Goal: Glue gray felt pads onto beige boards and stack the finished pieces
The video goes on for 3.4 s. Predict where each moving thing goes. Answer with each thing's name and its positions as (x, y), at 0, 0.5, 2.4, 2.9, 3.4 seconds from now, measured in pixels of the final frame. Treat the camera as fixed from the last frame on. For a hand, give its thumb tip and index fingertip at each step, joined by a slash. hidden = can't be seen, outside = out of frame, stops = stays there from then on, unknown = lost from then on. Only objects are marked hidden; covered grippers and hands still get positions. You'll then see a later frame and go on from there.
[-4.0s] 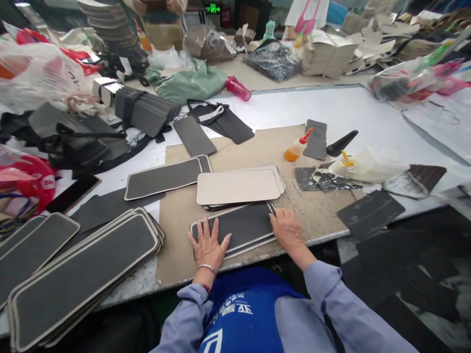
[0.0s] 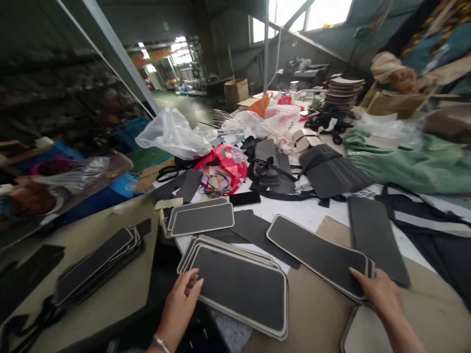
small stack of gray-padded beige boards: (318, 255) (298, 227) hidden hidden hidden
small stack of gray-padded beige boards: (202, 218) (202, 218) (204, 213) (160, 195) (140, 195)
left hand: (202, 279)/(199, 271) (208, 259)/(213, 253) (171, 221)/(172, 219) (152, 211)/(158, 202) (128, 202)/(137, 194)
right hand: (349, 264)/(361, 272) (319, 246)/(322, 242) (220, 208)/(232, 207) unknown

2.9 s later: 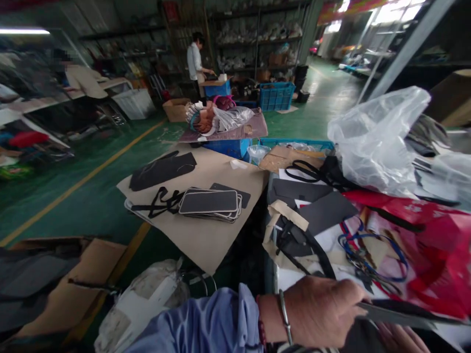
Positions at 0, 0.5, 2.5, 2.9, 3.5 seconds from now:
large stack of gray-padded beige boards: (285, 348) (285, 348) (276, 348) (259, 289) (234, 182)

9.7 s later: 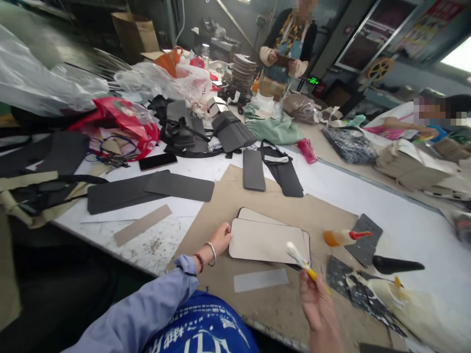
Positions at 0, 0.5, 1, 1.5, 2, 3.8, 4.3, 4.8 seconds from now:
yellow-handled glue brush: (308, 269) (285, 244) (268, 256) (325, 286) (348, 287) (254, 239) (270, 215) (329, 249)
beige board: (266, 241) (259, 243) (261, 244) (257, 240) (259, 232) (202, 197) (154, 188) (154, 188)
left hand: (231, 235)/(230, 235) (227, 237)/(227, 235) (226, 238)/(226, 238) (225, 240)/(218, 239) (231, 227)/(229, 223) (170, 196)/(169, 195) (220, 221)/(224, 213) (244, 228)/(246, 227)
right hand: (318, 277)/(315, 276) (287, 241)/(289, 243) (276, 256)/(275, 254) (327, 285)/(327, 285) (357, 287)/(356, 288) (253, 240)/(254, 237) (273, 212)/(273, 216) (333, 245)/(328, 249)

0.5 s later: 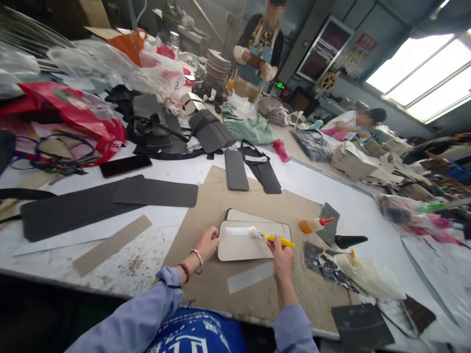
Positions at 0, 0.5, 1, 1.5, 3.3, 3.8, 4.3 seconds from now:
yellow-handled glue brush: (272, 238) (259, 252) (307, 269) (325, 266) (246, 239) (257, 214) (306, 236)
beige board: (250, 241) (252, 242) (248, 239) (250, 231) (187, 203) (128, 199) (128, 199)
left hand: (217, 241)/(218, 239) (217, 242)/(216, 242) (216, 244)/(208, 245) (222, 231)/(219, 226) (149, 206)/(147, 204) (209, 226)/(212, 217) (233, 229)/(235, 227)
right hand: (275, 235)/(275, 236) (268, 251)/(265, 249) (310, 267)/(308, 267) (332, 264)/(330, 265) (246, 240)/(246, 237) (261, 211)/(260, 214) (309, 232)/(305, 236)

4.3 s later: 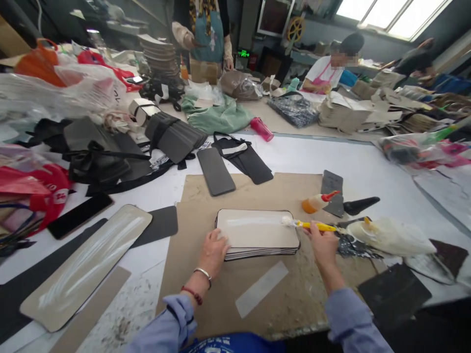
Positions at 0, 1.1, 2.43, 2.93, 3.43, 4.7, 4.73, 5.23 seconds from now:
yellow-handled glue brush: (311, 225) (210, 247) hidden hidden hidden (227, 214) (221, 211) (203, 228)
beige board: (258, 228) (238, 243) (175, 197) (178, 199) (194, 247) (184, 247) stops
left hand: (226, 244)/(228, 241) (194, 269)/(196, 259) (131, 215)/(134, 209) (132, 216)/(136, 219) (174, 279)/(169, 273) (161, 267)/(165, 264) (161, 268)/(166, 265) (159, 271)/(166, 266)
right hand: (313, 220)/(310, 224) (215, 245)/(216, 242) unknown

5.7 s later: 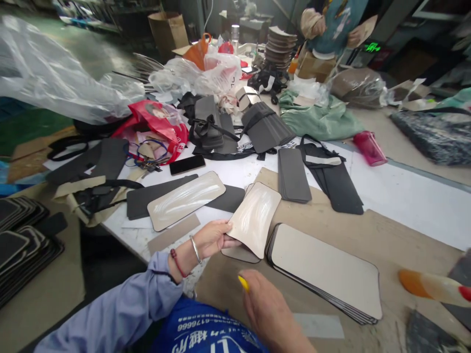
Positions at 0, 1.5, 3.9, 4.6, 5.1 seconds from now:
yellow-handled glue brush: (244, 283) (240, 250) outside (392, 292) (320, 270)
beige board: (255, 218) (233, 154) stops
left hand: (235, 226)/(239, 224) (226, 173)/(224, 166) (277, 264)/(282, 250) (274, 263)/(281, 257) (272, 245)/(273, 234)
right hand: (249, 286)/(238, 278) (253, 261)/(243, 254) outside (399, 285)/(383, 283) (333, 274)/(322, 269)

